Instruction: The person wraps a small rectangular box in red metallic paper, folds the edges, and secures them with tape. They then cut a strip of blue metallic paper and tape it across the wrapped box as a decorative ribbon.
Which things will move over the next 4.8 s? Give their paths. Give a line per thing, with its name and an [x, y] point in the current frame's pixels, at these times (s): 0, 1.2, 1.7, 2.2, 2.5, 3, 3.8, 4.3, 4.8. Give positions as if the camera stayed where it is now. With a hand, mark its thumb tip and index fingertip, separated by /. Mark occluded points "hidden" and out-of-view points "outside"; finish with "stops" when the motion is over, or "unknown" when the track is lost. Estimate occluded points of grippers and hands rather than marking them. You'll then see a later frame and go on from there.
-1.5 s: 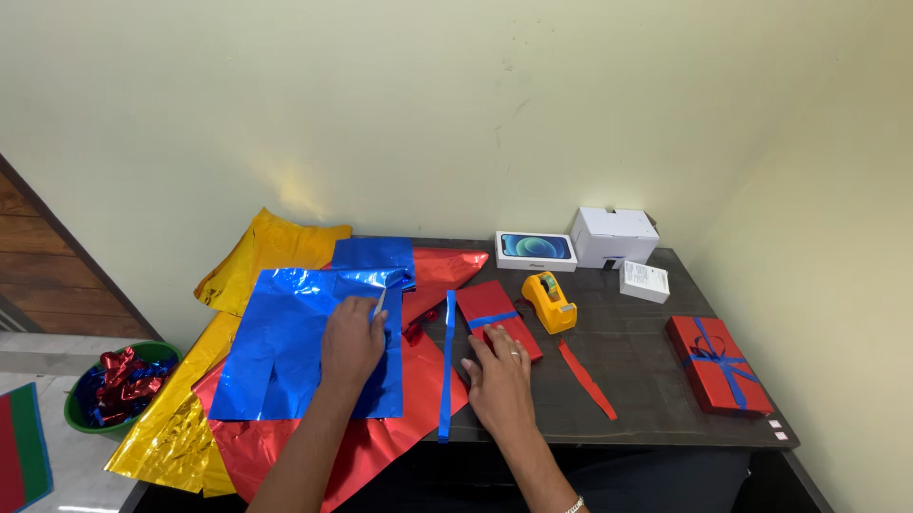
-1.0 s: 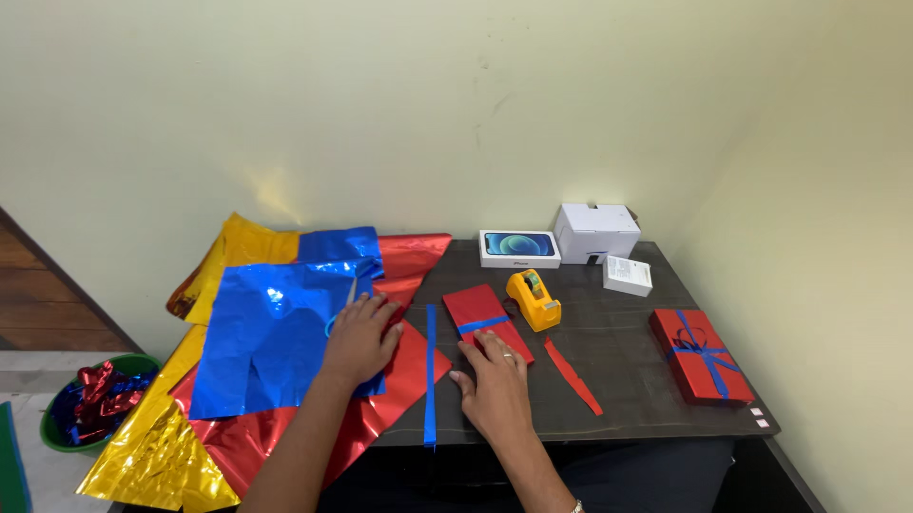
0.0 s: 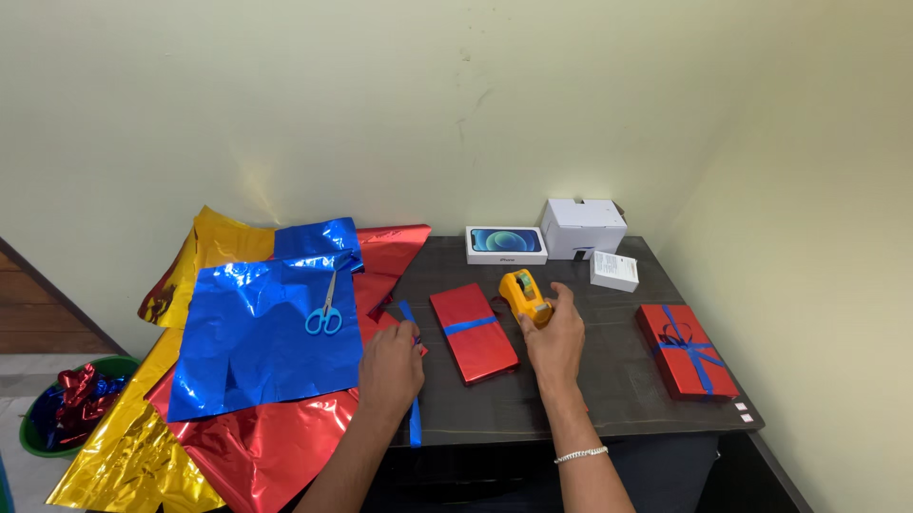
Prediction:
small red foil-wrapped box: [472, 332] [472, 332] [472, 337] [482, 345] [489, 349] stops
blue foil ribbon strip: [415, 370] [511, 326] [512, 340] [523, 342] [525, 340] [504, 332] [514, 336] [518, 349] [509, 350]
yellow tape dispenser: [525, 298] [560, 313] stops
left hand: [418, 347]/[414, 334] [469, 331]/[437, 320] [481, 364]/[439, 327] [460, 333]/[430, 290] [466, 347]/[448, 314] [479, 321]/[483, 321] [445, 313]/[451, 309] [423, 324]/[432, 322] [415, 336]/[433, 324]
right hand: [521, 316]/[555, 286] [509, 328]/[510, 328] [505, 339]/[502, 340] [519, 344]/[528, 342] [522, 336]/[529, 330] [497, 333]/[492, 330] [518, 338]/[515, 328] [531, 354]/[528, 348] [544, 367]/[537, 355]

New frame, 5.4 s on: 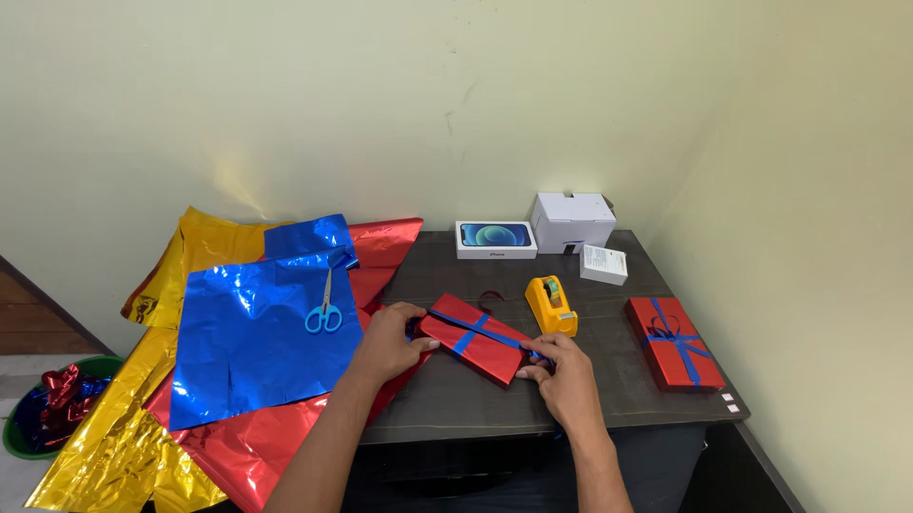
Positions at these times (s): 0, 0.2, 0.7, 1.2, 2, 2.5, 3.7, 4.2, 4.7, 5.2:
small red foil-wrapped box: [474, 338] [469, 331] [458, 320] [449, 338] [445, 351] [445, 351] [467, 358] [473, 361] [472, 346] [473, 339]
blue foil ribbon strip: [486, 333] [482, 325] [524, 335] [510, 355] [516, 352] [525, 342] [524, 314] [541, 322] [545, 310] [512, 308]
left hand: [436, 345]/[423, 311] [434, 332]/[419, 304] [429, 287]/[398, 301] [417, 325]/[391, 319] [380, 318]/[371, 307] [398, 328]/[396, 323] [440, 330]/[434, 329] [458, 363]/[451, 360] [475, 378]/[457, 349] [475, 355]/[460, 353]
right hand: [518, 372]/[520, 342] [517, 361]/[521, 339] [505, 334]/[511, 321] [499, 353]/[496, 346] [518, 346]/[515, 346] [510, 337]/[511, 334] [513, 315]/[511, 297] [526, 320]/[528, 309] [537, 306]/[542, 300] [514, 303]/[512, 297]

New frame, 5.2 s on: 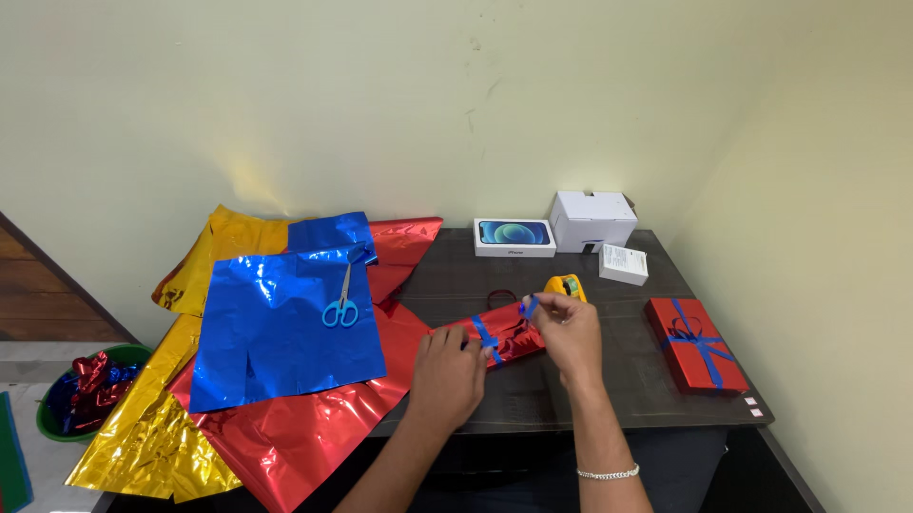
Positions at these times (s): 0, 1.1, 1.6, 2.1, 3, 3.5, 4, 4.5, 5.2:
small red foil-wrapped box: [488, 339] [485, 348] [485, 348] [490, 347] [513, 356] [502, 348] [493, 346] [487, 344] [467, 352]
blue foil ribbon strip: [528, 309] [522, 306] [520, 298] [529, 293] [509, 330] [497, 320] [491, 326] [483, 330] [463, 341]
left hand: [490, 356]/[475, 353] [480, 360]/[478, 334] [479, 350]/[482, 338] [488, 343]/[487, 333] [503, 335]/[498, 327] [492, 323]/[490, 314] [485, 324]/[491, 310] [478, 319]/[484, 308] [463, 323]/[455, 316]
right hand: [530, 303]/[528, 297] [514, 300]/[511, 299] [522, 291]/[521, 287] [553, 284]/[546, 277] [518, 294]/[515, 289] [529, 271]/[532, 271] [512, 280]/[513, 280] [509, 290]/[511, 297] [490, 297]/[487, 295]

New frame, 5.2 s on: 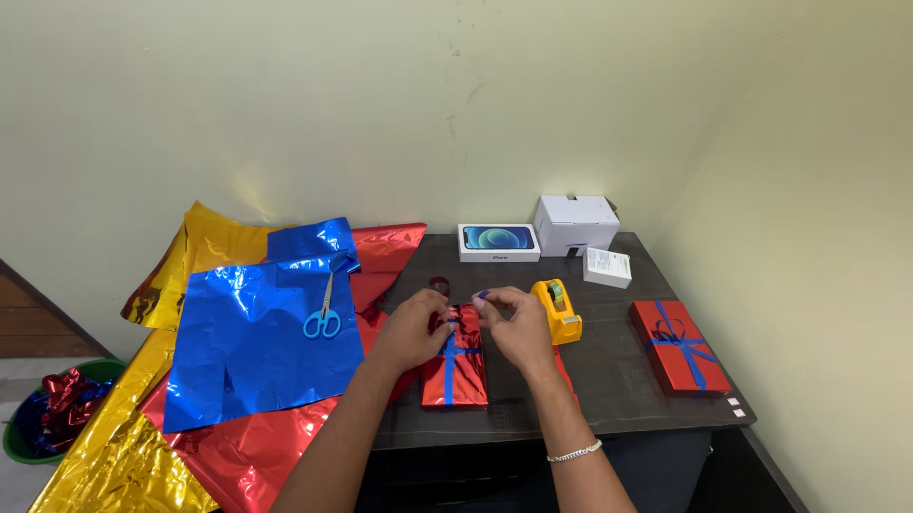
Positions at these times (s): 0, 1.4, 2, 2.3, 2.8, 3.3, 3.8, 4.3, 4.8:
left hand: [451, 327]/[442, 320] [455, 321]/[448, 314] [445, 319]/[440, 311] [447, 319]/[441, 311] [446, 319]/[441, 311] [446, 318]/[442, 310] [439, 310]/[438, 306] [436, 354]/[444, 321] [439, 395]/[445, 323]
right hand: [478, 301]/[475, 298] [466, 303]/[465, 303] [453, 337]/[454, 331] [453, 347]/[449, 338] [454, 350]/[451, 340] [446, 363]/[441, 356] stops

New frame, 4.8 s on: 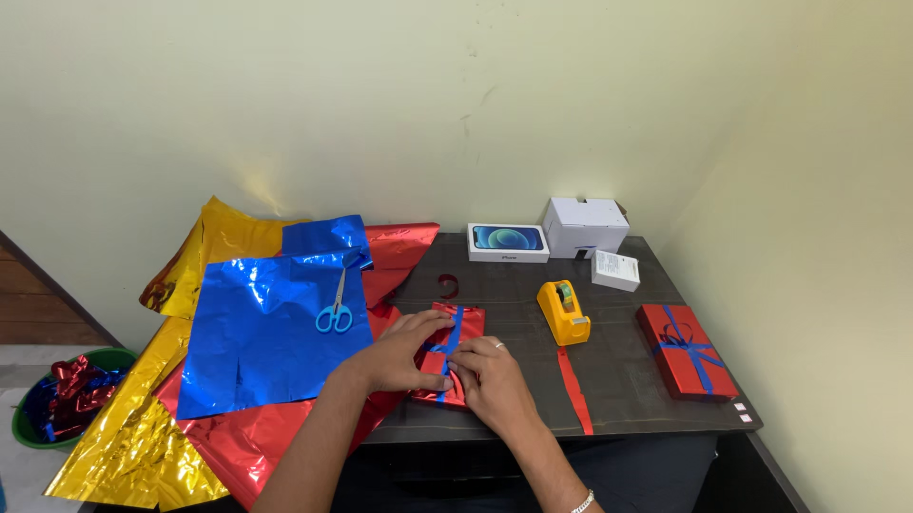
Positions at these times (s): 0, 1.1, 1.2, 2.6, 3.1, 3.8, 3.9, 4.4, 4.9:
left hand: [445, 392]/[452, 321] [443, 391]/[455, 323] [442, 378]/[454, 322] [448, 363]/[452, 328] unknown
right hand: [456, 365]/[450, 357] [465, 392]/[449, 373] [468, 392]/[447, 370] [569, 302]/[575, 318] [578, 301]/[575, 311] [585, 317]/[578, 321] [585, 318]/[580, 319] [577, 334]/[574, 333] [581, 333]/[584, 334]

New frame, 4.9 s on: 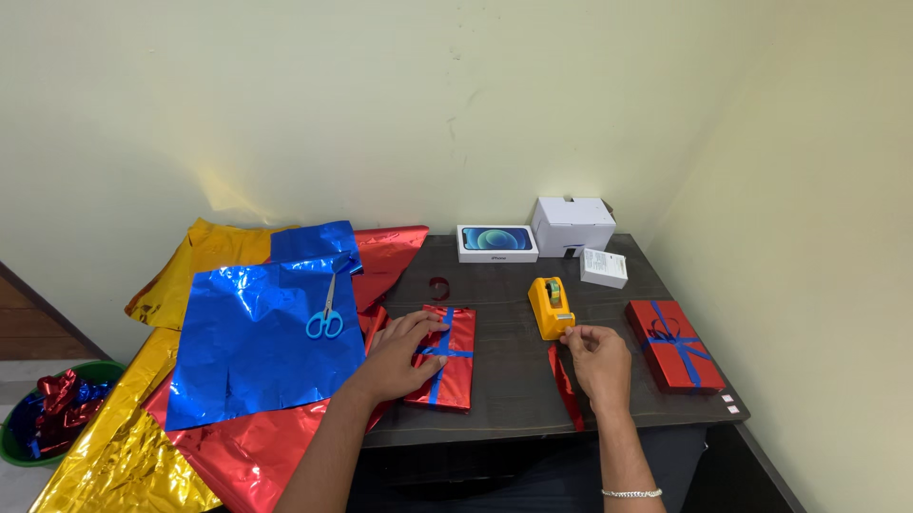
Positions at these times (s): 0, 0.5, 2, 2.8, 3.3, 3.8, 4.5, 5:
right hand: [571, 331]/[574, 331] [567, 332]/[566, 332] [449, 339]/[461, 336] [478, 345]/[450, 337] [564, 305]/[568, 307] [548, 300]/[561, 319] [557, 300]/[569, 316] [566, 315]/[565, 324]

